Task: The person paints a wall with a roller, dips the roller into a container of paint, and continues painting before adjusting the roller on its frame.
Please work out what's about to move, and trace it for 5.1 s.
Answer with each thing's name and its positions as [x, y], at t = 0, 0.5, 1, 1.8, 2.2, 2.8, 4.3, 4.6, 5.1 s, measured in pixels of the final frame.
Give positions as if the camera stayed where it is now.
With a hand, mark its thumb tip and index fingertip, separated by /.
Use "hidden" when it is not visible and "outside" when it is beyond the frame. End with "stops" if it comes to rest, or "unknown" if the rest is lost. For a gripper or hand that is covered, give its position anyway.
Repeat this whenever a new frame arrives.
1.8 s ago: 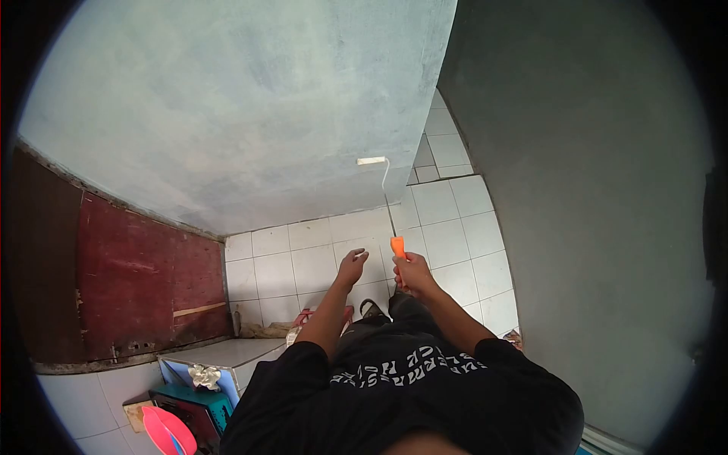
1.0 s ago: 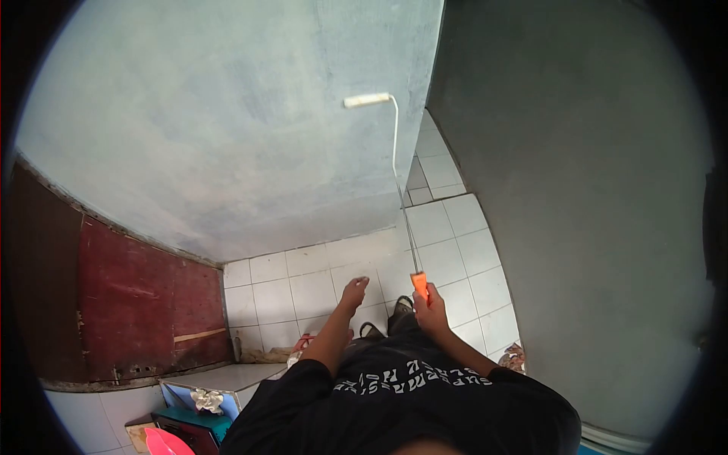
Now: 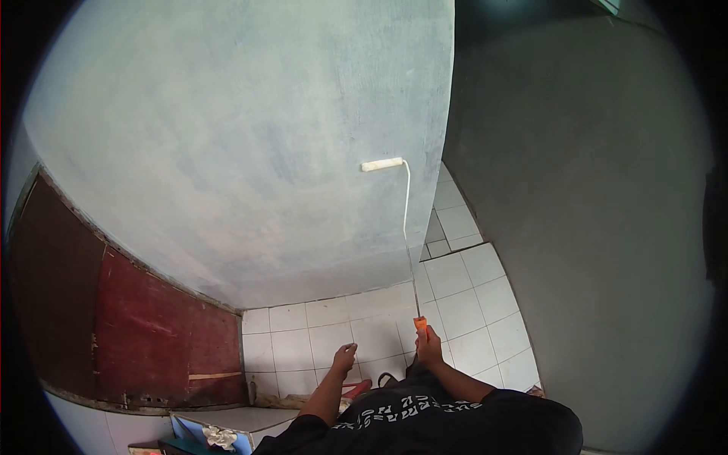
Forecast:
long paint roller with orange handle: [406, 242] [408, 91] [402, 95] [381, 97] [363, 86] [337, 22] [371, 225] [369, 231] [381, 255]
left hand: [356, 343]/[355, 345] [354, 338]/[353, 340] [337, 347]/[337, 349] [334, 346]/[334, 347] [334, 349]/[335, 350] [329, 348]/[329, 348] [336, 375]/[335, 376] [346, 378]/[346, 378] [344, 391]/[343, 390]
right hand: [420, 327]/[416, 333] [426, 218]/[420, 232] [427, 227]/[419, 226] [402, 225]/[398, 216] [381, 213]/[380, 213] [364, 160]/[364, 174] [387, 318]/[388, 319] [384, 318]/[386, 320] [397, 343]/[399, 348]

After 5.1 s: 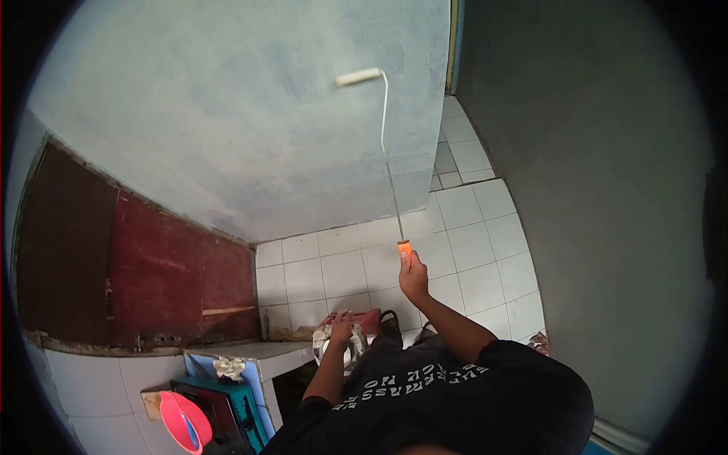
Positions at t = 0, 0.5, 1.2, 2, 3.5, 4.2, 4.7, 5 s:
long paint roller with orange handle: [387, 163] [383, 197] [386, 212] [400, 220] outside outside [345, 97] [337, 84]
left hand: [350, 310]/[350, 311] [350, 300]/[349, 300] [351, 309]/[352, 310] [358, 293]/[358, 294] [345, 270]/[346, 272] [338, 266]/[340, 267] [338, 262]/[340, 264] [331, 164]/[341, 163]
right hand: [403, 252]/[404, 259] [391, 264]/[393, 272] [394, 261]/[397, 276] [412, 264]/[412, 281] [354, 78]/[353, 101] [343, 109]/[346, 125] [362, 200]/[364, 203] [358, 193]/[362, 202]

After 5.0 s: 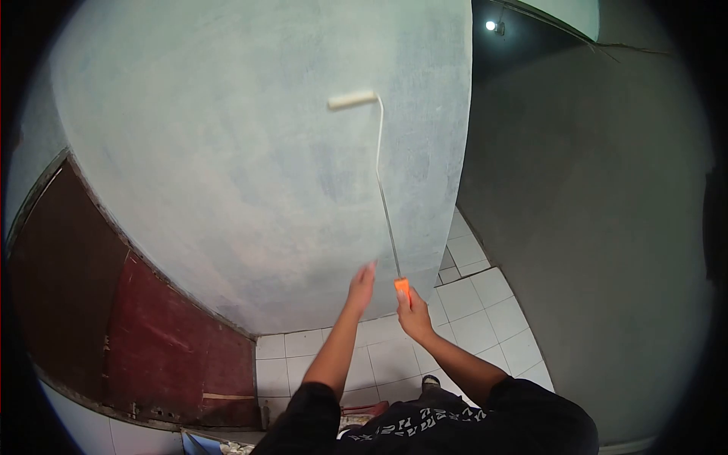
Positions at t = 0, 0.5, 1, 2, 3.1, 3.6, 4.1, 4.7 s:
long paint roller with orange handle: [381, 191] [373, 175] [377, 206] [382, 234] [400, 293] [404, 244] [400, 133] [391, 79]
left hand: [370, 264]/[375, 263] [369, 201]/[370, 195] [387, 200]/[381, 193] [391, 245]/[381, 234] [405, 301]/[403, 304] [409, 259]/[409, 265] [404, 149]/[400, 157] [398, 96]/[393, 101]
right hand: [400, 290]/[400, 298] [389, 278]/[390, 285] [391, 308]/[391, 318] [396, 324]/[394, 333] [416, 343]/[414, 356] [427, 341]/[418, 346] [427, 251]/[412, 256] [423, 197]/[412, 196]

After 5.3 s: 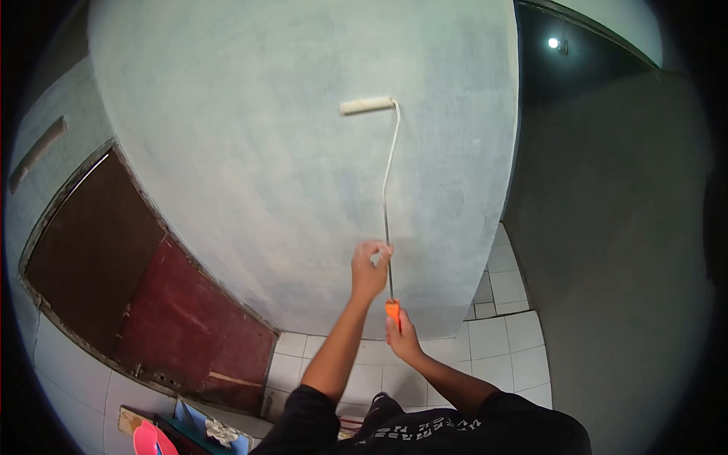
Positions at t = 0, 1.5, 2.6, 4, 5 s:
long paint roller with orange handle: [386, 207] [377, 153] [385, 231] [382, 240] [393, 266]
left hand: [390, 247]/[386, 248] [367, 197]/[366, 193] [374, 268]/[374, 258] [380, 276]/[383, 269] [417, 306]/[417, 297]
right hand: [389, 313]/[388, 306] [367, 265]/[368, 260] [376, 312]/[378, 308] [393, 333]/[396, 328] [438, 359]/[435, 350]

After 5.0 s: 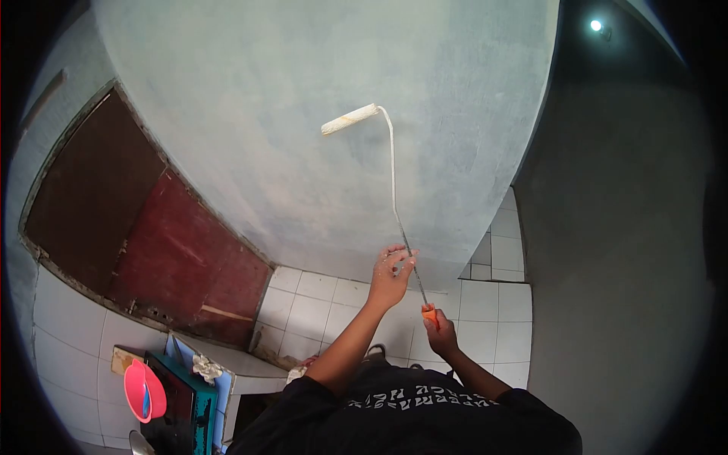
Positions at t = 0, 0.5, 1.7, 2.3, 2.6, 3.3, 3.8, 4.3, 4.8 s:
long paint roller with orange handle: [396, 214] [383, 170] [385, 226] [390, 225] [388, 195] [388, 272] [389, 287] [380, 278] [385, 263]
left hand: [414, 261]/[416, 251] [381, 204]/[381, 201] [377, 256]/[374, 254] [382, 252]/[383, 248] [379, 225]/[380, 221] [386, 293]/[385, 291] [385, 306]/[385, 305] [376, 297]/[376, 295] [382, 285]/[383, 281]
right hand: [427, 320]/[426, 309] [370, 277]/[371, 264] [364, 310]/[362, 313] [372, 307]/[372, 309] [369, 290]/[368, 290] [372, 345]/[371, 350] [371, 348]/[369, 353] [360, 344]/[358, 349] [371, 333]/[369, 335]

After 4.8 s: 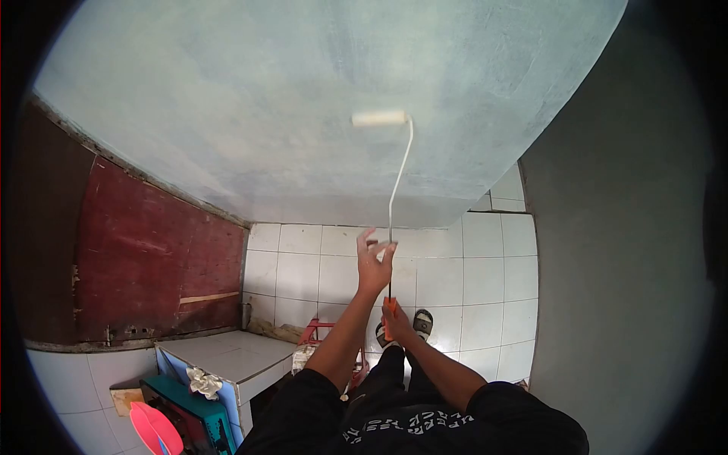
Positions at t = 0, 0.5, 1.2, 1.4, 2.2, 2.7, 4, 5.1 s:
long paint roller with orange handle: [390, 214] [392, 241] [366, 87] [364, 86] [205, 94] [146, 112] [140, 86] [116, 69]
left hand: [394, 247]/[394, 242] [394, 267]/[390, 265] [369, 141]/[367, 133] [369, 144]/[370, 135] [222, 122]/[223, 116] [151, 139]/[152, 132] [127, 122]/[127, 112] [103, 112]/[106, 103]
right hand: [384, 305]/[381, 307] [384, 320]/[380, 322] [356, 242]/[357, 230] [367, 241]/[367, 229] [281, 206]/[280, 199] [202, 206]/[207, 198] [161, 190]/[168, 182] [137, 177]/[142, 172]

